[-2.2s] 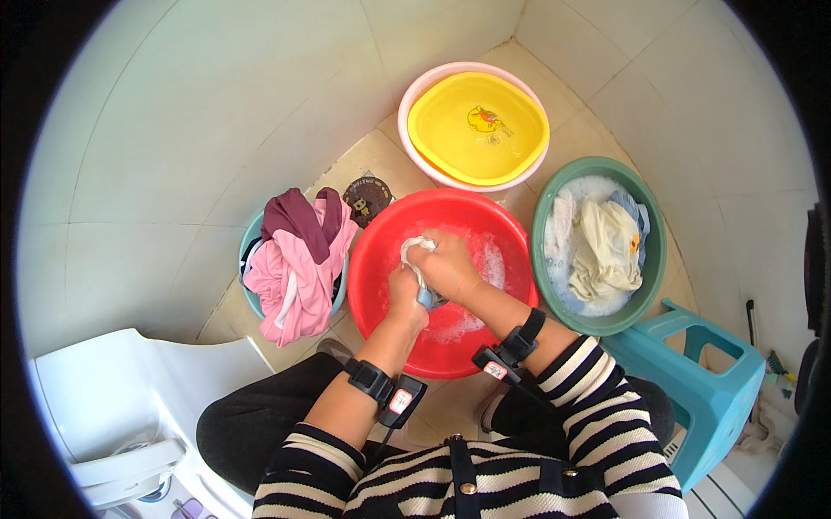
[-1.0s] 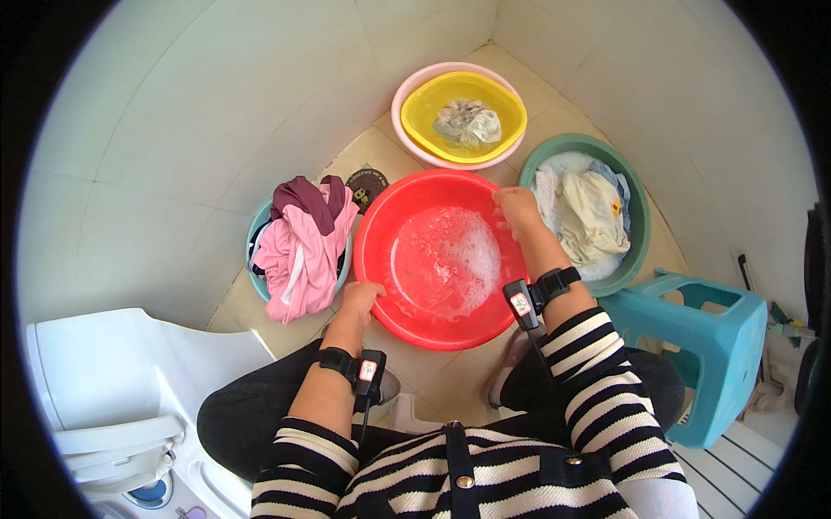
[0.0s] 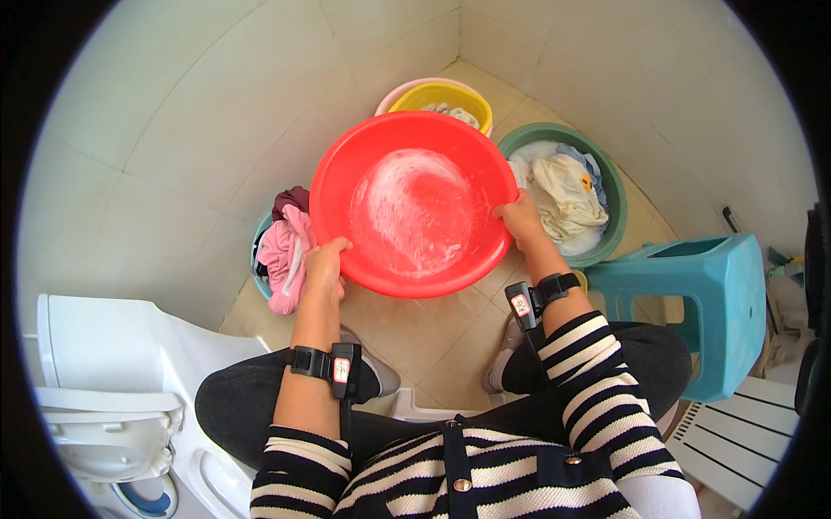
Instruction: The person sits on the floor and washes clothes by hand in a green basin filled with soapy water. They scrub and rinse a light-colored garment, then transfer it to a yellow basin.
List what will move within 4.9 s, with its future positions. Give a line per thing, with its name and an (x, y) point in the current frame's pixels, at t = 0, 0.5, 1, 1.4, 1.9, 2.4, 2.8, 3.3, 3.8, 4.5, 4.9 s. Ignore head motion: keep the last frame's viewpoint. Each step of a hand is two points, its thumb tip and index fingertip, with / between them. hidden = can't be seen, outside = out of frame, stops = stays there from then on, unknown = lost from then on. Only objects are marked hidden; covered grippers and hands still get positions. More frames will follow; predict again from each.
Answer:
red plastic basin: (414, 204) (454, 158) (463, 150) (496, 137) (567, 148) (552, 135) (498, 118) (558, 151) (543, 169) stops
green plastic basin: (561, 195) (561, 195) (561, 195) (561, 195) (575, 220) (549, 214) (506, 229) (457, 256) (436, 269) stops
cream shirt with orange print: (566, 196) (566, 196) (566, 196) (566, 196) (566, 196) (566, 196) (566, 196) (566, 196) (566, 196) (436, 275) (435, 238)
blue garment: (587, 169) (587, 169) (587, 169) (587, 169) (587, 169) (587, 169) (587, 169) (587, 169) (587, 169) (464, 257) (460, 264)
left hand: (347, 237)/(345, 230) (364, 215)/(381, 222) (418, 211)/(426, 215) (489, 232)/(492, 231) (503, 236)/(498, 232) (489, 235)/(489, 231) (442, 250)/(440, 250) (386, 284)/(386, 284) (363, 299)/(357, 297) (411, 262)/(403, 249) (424, 277)/(414, 262)
right hand: (495, 207)/(497, 195) (519, 208)/(517, 196) (518, 207)/(519, 200) (532, 211)/(524, 207) (557, 216)/(539, 211) (547, 206)/(529, 203) (536, 197)/(526, 194) (560, 196)/(563, 201) (541, 209)/(545, 215) (422, 276)/(425, 260) (428, 276)/(438, 256)

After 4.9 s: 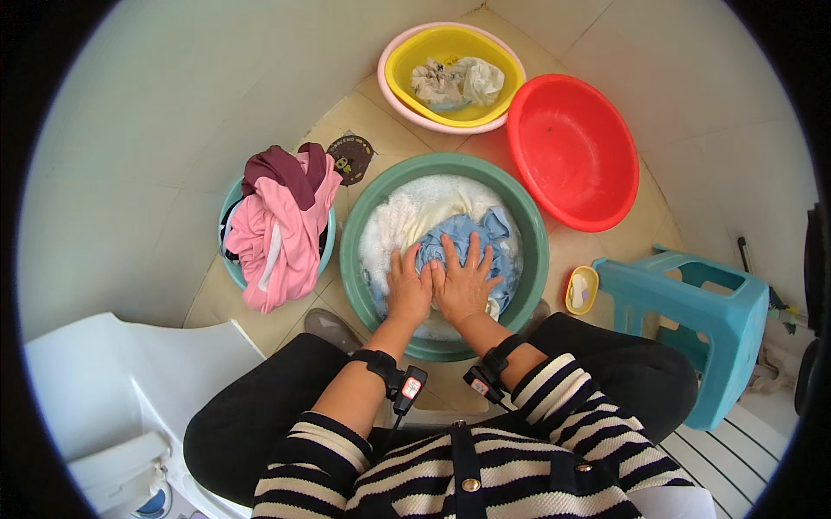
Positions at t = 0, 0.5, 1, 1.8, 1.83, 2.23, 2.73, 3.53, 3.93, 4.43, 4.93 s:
cream shirt with orange print: (441, 215) (442, 291) (440, 288) (428, 235) (427, 235) (430, 230) (435, 298) (436, 304) (410, 230) (407, 236) (439, 314)
blue garment: (465, 245) (482, 247) (452, 229) (444, 270) (444, 267) (462, 257) (460, 259) (457, 264) (439, 268) (436, 257) (433, 285)
left hand: (429, 264)/(417, 244) (424, 264)/(416, 261) (416, 253)/(411, 252) (419, 266)/(403, 239) (421, 272)/(404, 238) (425, 284)/(415, 255) (420, 282)/(418, 286) (388, 239)/(410, 247) (418, 260)/(404, 235) (418, 257)/(390, 252) (420, 263)/(411, 269)
right hand: (435, 265)/(447, 241) (436, 256)/(443, 243) (439, 232)/(451, 221) (437, 258)/(456, 236) (437, 257)/(459, 231) (431, 272)/(448, 248) (424, 268)/(444, 259) (397, 281)/(401, 256) (439, 271)/(472, 247) (427, 263)/(463, 252) (438, 260)/(464, 252)

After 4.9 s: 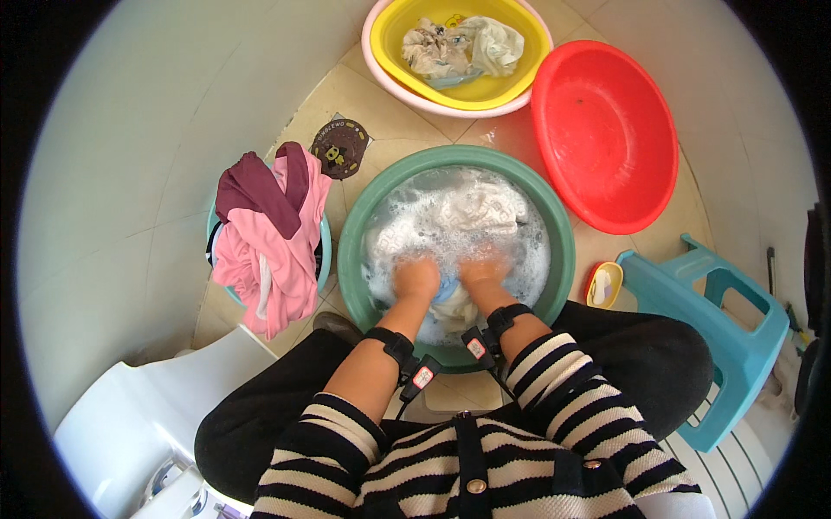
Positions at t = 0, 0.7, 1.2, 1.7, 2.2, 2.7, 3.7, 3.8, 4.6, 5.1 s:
cream shirt with orange print: (452, 311) (483, 276) (410, 258) (448, 316) (453, 293) (464, 291) (453, 275) (453, 270) (469, 249) (460, 268)
blue garment: (445, 282) (429, 238) (458, 257) (461, 247) (449, 253) (436, 259) (425, 253) (427, 250) (439, 263) (427, 282)
left hand: (430, 256)/(421, 261) (368, 241)/(390, 242) (456, 277)/(440, 247) (443, 276)/(429, 247) (432, 268)/(428, 253) (414, 230)/(408, 233) (416, 254)/(394, 225) (433, 267)/(402, 234) (423, 236)/(395, 225) (400, 249)/(392, 243)
right hand: (450, 253)/(478, 239) (406, 279)/(415, 264) (474, 274)/(491, 239) (448, 270)/(470, 245) (455, 245)/(478, 230) (448, 231)/(471, 213) (461, 256)/(479, 253) (460, 252)/(476, 250) (473, 240)/(478, 240) (497, 236)/(484, 237)

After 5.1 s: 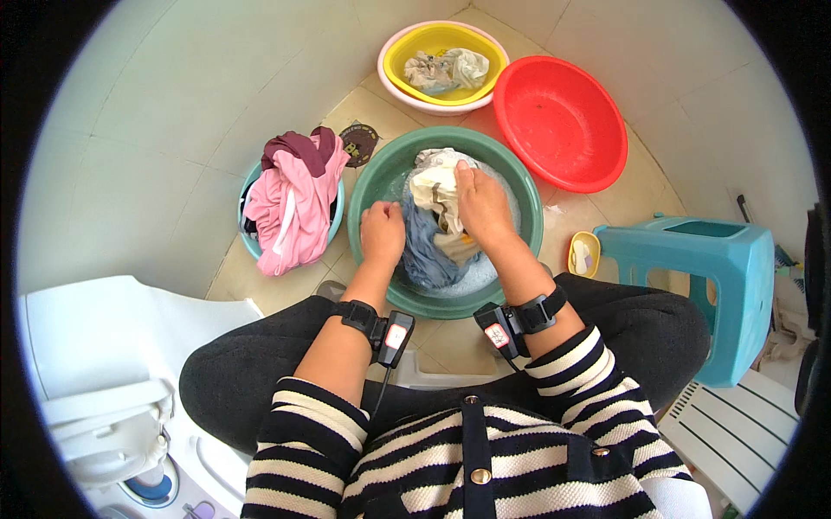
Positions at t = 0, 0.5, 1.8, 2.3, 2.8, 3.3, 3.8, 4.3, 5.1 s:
cream shirt with orange print: (441, 199) (428, 174) (414, 160) (431, 201) (437, 216) (440, 252) (439, 224) (427, 200) (437, 233)
blue garment: (421, 247) (444, 253) (404, 187) stops
left hand: (398, 206)/(393, 209) (405, 199)/(398, 198) (363, 169)/(398, 163) (389, 192)/(393, 183) (434, 242)/(426, 217) (434, 235)/(427, 232) (419, 197)/(414, 201) (432, 233)/(399, 216) (429, 238)/(420, 211)
right hand: (464, 163)/(459, 180) (463, 91)/(461, 123) (468, 131)/(437, 103) (478, 190)/(467, 173) (437, 233)/(456, 218) (455, 240)/(469, 232) (450, 188)/(448, 202) (441, 176)/(432, 187) (453, 224)/(466, 197)

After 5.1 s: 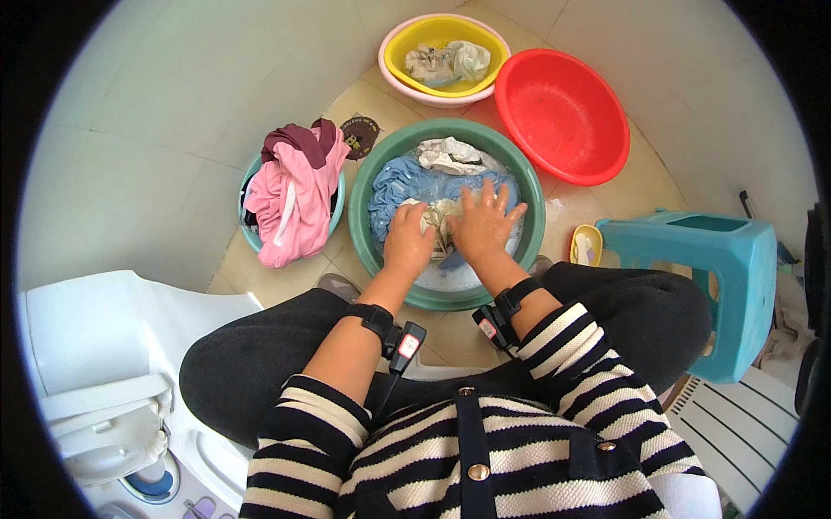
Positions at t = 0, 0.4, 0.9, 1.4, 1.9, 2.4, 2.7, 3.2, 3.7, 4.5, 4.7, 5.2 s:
cream shirt with orange print: (439, 224) (442, 222) (443, 249) (442, 222) (429, 199) (434, 199) (425, 200) (425, 180) (433, 154) (441, 222) (430, 237) (422, 220)
left hand: (431, 230)/(422, 203) (434, 243)/(426, 213) (428, 221)/(425, 226) (416, 203)/(403, 200) (393, 125)/(381, 132) (392, 191)/(378, 149) (348, 154)/(353, 128) (313, 144)/(330, 138) (272, 131)/(292, 122) (410, 199)/(411, 150) (391, 235)/(391, 219) (396, 224)/(394, 202)
right hand: (455, 216)/(469, 189) (443, 234)/(456, 217) (456, 224)/(462, 224) (448, 201)/(459, 202) (439, 201)/(433, 196) (455, 169)/(465, 164) (449, 169)/(458, 176) (511, 116)/(497, 120) (556, 74)/(536, 74) (418, 162)/(411, 170) (410, 202)/(404, 208) (457, 233)/(456, 200)

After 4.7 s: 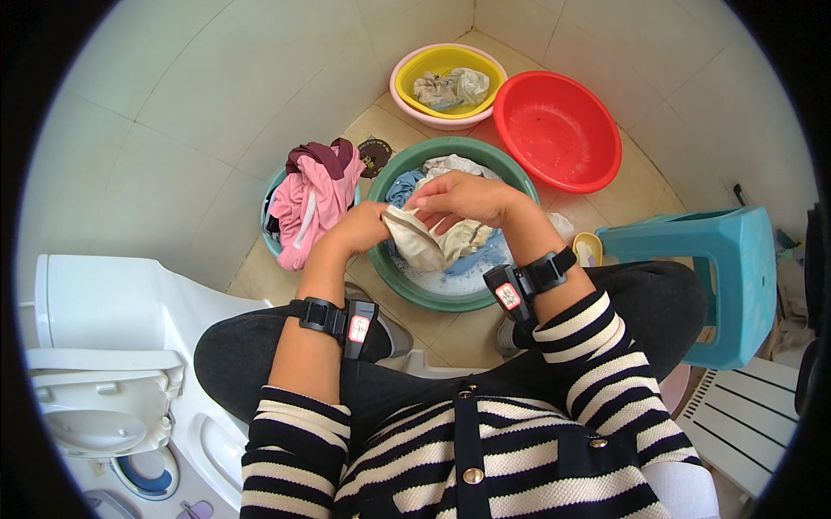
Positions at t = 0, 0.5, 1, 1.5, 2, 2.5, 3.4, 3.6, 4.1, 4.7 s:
cream shirt with orange print: (435, 237) (430, 230) (432, 240) (438, 178) (436, 224) (436, 221) (445, 225) (441, 227) (436, 224) (448, 175)
left hand: (401, 238)/(401, 225) (406, 232)/(405, 213) (416, 232)/(410, 237) (366, 162)/(375, 166) (386, 241)/(383, 244) (414, 219)/(405, 222) (423, 241)/(415, 226) (398, 228)/(394, 218) (396, 188)/(402, 187) (374, 161)/(372, 170)
right hand: (417, 203)/(412, 210) (463, 244)/(462, 214) (452, 262)/(431, 237) (518, 182)/(509, 173) (501, 222)/(503, 218) (443, 242)/(440, 238) (432, 283)/(421, 266) (423, 279)/(429, 262) (483, 243)/(487, 244) (513, 87)/(503, 92)

